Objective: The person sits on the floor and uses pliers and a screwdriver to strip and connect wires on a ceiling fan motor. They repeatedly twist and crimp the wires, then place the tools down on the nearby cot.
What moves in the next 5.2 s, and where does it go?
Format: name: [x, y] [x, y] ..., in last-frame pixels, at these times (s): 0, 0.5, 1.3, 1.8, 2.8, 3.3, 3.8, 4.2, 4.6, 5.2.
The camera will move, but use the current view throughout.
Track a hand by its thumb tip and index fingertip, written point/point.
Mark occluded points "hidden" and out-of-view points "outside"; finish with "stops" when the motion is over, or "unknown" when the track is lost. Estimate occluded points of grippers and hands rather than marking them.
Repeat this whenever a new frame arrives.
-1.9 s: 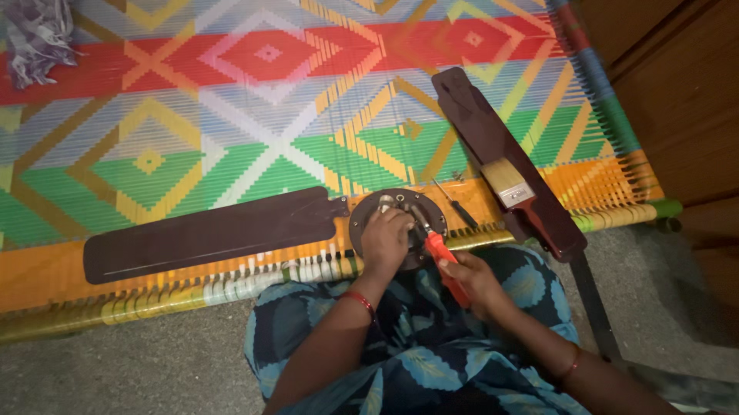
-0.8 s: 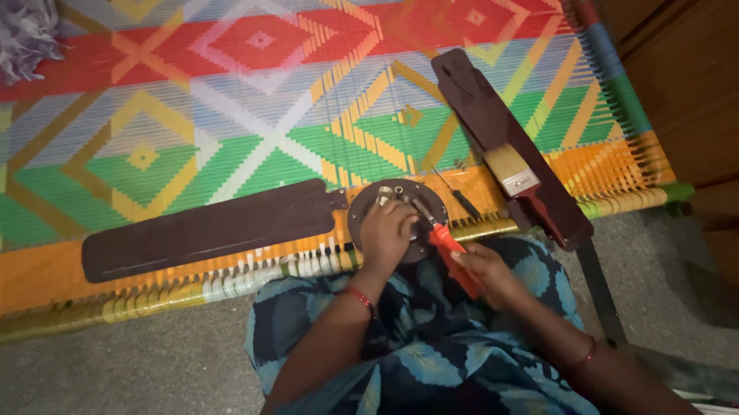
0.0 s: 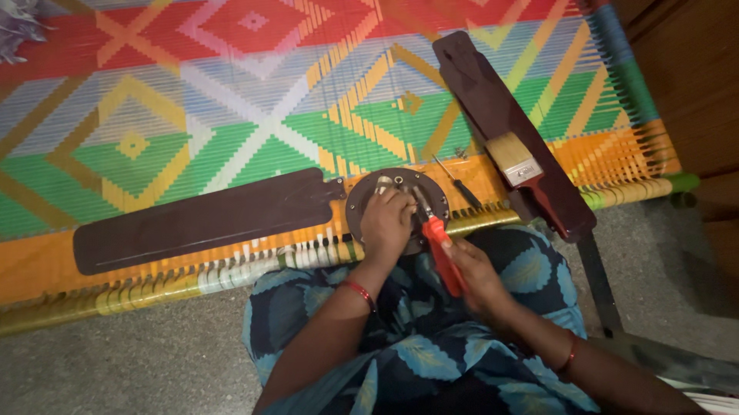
left hand: [413, 206]/[411, 203] [413, 206]/[410, 204] [412, 207]/[408, 205] [411, 205]/[409, 207] [439, 229]/[435, 234] [447, 229]/[428, 234] [451, 238]/[434, 227] [448, 234]/[434, 229] [449, 233]/[434, 227] [456, 237]/[438, 226]
right hand: [448, 247]/[438, 246] [457, 238]/[452, 244] [448, 241]/[448, 252] [448, 244]/[440, 252] [449, 242]/[437, 250] [439, 262]/[431, 275] [441, 253]/[428, 277] [438, 251]/[425, 272] [440, 246]/[422, 261] [448, 252]/[438, 261]

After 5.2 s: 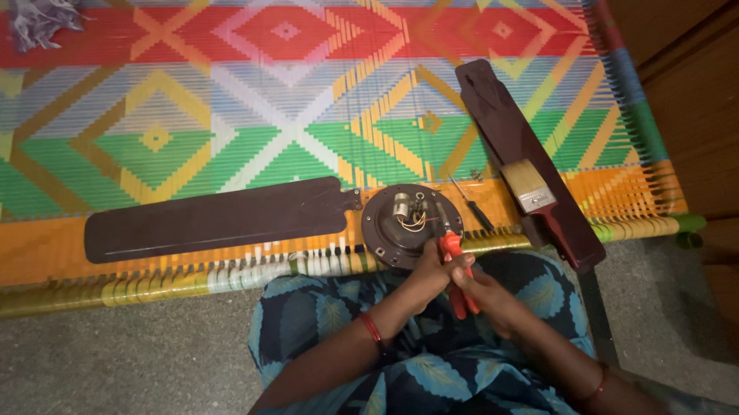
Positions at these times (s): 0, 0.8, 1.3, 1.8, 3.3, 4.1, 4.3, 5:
red-handled pliers: [453, 250] [455, 249] [455, 252] [476, 249] [470, 216] stops
left hand: [470, 256]/[451, 244] [455, 271]/[449, 241] [458, 279]/[455, 244] [430, 231]/[430, 223] [421, 222]/[418, 218] stops
right hand: [460, 270]/[447, 278] [467, 259]/[455, 269] [468, 242]/[449, 262] [472, 242]/[472, 263] [428, 226]/[430, 220] [428, 228]/[427, 223] [426, 228]/[422, 227] [425, 229]/[427, 221]

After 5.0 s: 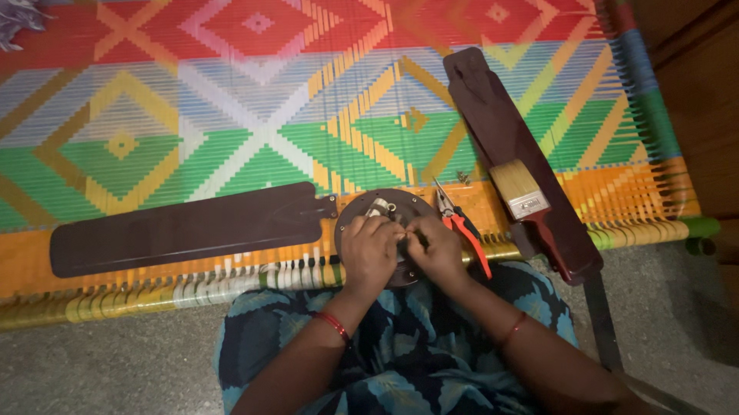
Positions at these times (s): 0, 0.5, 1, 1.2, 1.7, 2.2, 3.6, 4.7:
right hand: [411, 236]/[412, 227] [408, 247]/[408, 233] [443, 222]/[446, 210] [423, 232]/[422, 221] [410, 234]/[412, 226] [401, 256]/[399, 252] [424, 236]/[421, 241] [415, 239]/[412, 237]

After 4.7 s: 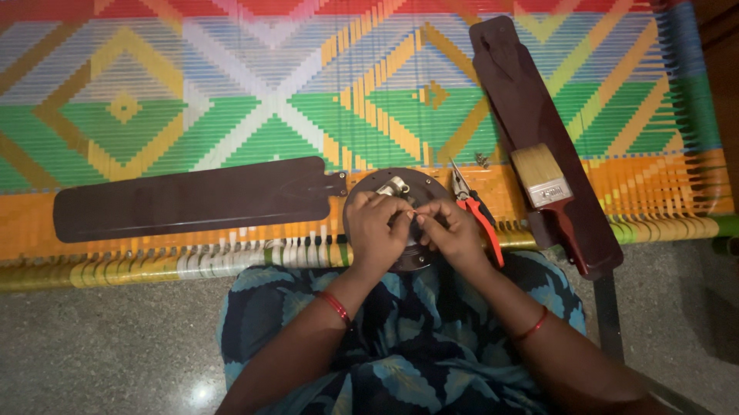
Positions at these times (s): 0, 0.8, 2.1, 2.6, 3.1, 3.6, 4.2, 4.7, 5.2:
red-handled pliers: [469, 206] [466, 209] [470, 228] [452, 254] [449, 252] stops
thin fan motor wires: [412, 213] [401, 218] [392, 216] [411, 219] hidden hidden hidden hidden hidden
left hand: [408, 212]/[406, 211] [408, 220]/[412, 212] [387, 223]/[387, 213] [410, 220]/[413, 214] [425, 220]/[422, 217] [424, 215]/[422, 213] stops
right hand: [422, 219]/[419, 216] [461, 240]/[479, 225] [487, 247]/[481, 240] [469, 272]/[457, 253] [467, 268]/[459, 257] [463, 271]/[453, 250] [463, 264]/[457, 245] [459, 263]/[456, 250] [456, 262]/[457, 253]

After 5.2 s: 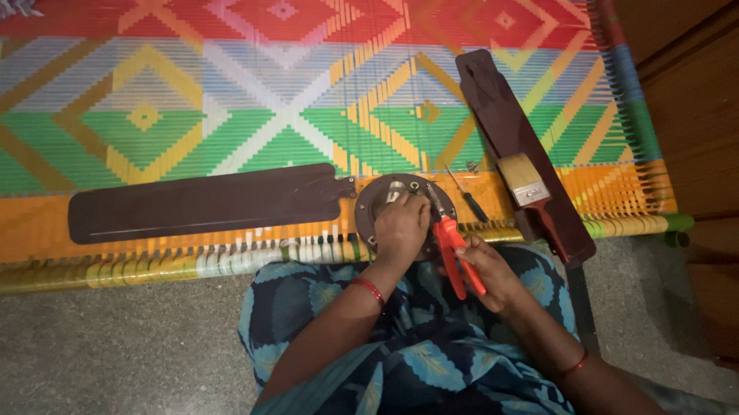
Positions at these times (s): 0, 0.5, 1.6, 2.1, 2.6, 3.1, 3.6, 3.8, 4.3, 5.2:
left hand: [428, 206]/[426, 204] [427, 204]/[424, 203] [424, 206]/[425, 207] [426, 206]/[427, 202] [424, 206]/[427, 208] [426, 207]/[428, 208] [429, 207]/[427, 206] [428, 208]/[426, 208] [427, 208]/[427, 210] [416, 215]/[417, 214]
right hand: [458, 248]/[456, 244] [456, 250]/[457, 247] [468, 245]/[448, 245] [449, 262]/[459, 248] [474, 241]/[447, 238] [466, 245]/[448, 242] [468, 245]/[453, 243] [464, 248]/[447, 247] [459, 251]/[453, 248] [464, 259]/[444, 247]

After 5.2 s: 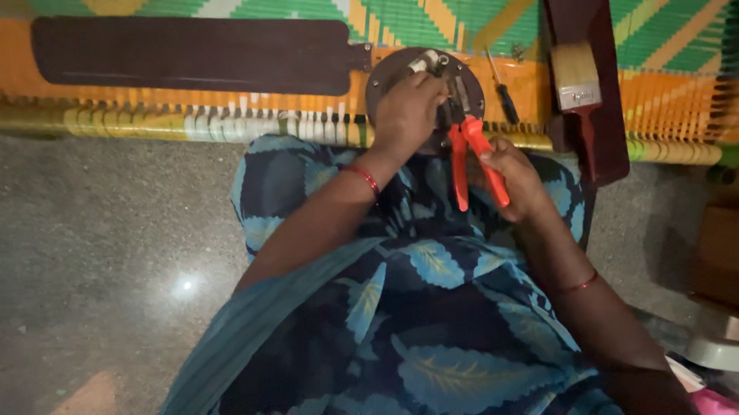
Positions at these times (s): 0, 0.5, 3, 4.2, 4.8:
thin fan motor wires: [440, 95] [428, 91] [429, 78] [441, 81] hidden
left hand: [441, 96]/[442, 94] [436, 98]/[437, 77] unknown
right hand: [486, 158]/[465, 141] [487, 163]/[471, 151] [499, 152]/[467, 133] [487, 157]/[469, 146] [485, 157]/[480, 148]

